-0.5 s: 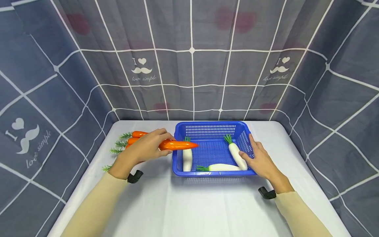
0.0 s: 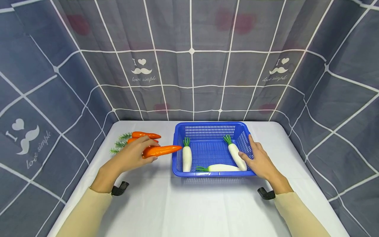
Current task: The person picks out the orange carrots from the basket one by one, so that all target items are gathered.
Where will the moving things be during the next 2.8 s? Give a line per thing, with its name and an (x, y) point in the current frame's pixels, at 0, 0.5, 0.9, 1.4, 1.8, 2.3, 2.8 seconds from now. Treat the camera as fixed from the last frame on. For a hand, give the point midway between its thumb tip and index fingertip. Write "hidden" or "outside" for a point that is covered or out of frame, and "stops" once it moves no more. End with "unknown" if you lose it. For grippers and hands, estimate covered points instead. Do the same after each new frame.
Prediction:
orange carrot with green leaves: (161, 151) (148, 159) (141, 165) (137, 166) stops
left hand: (155, 154) (141, 164) (135, 170) (130, 171) (127, 172) (126, 169) (126, 168)

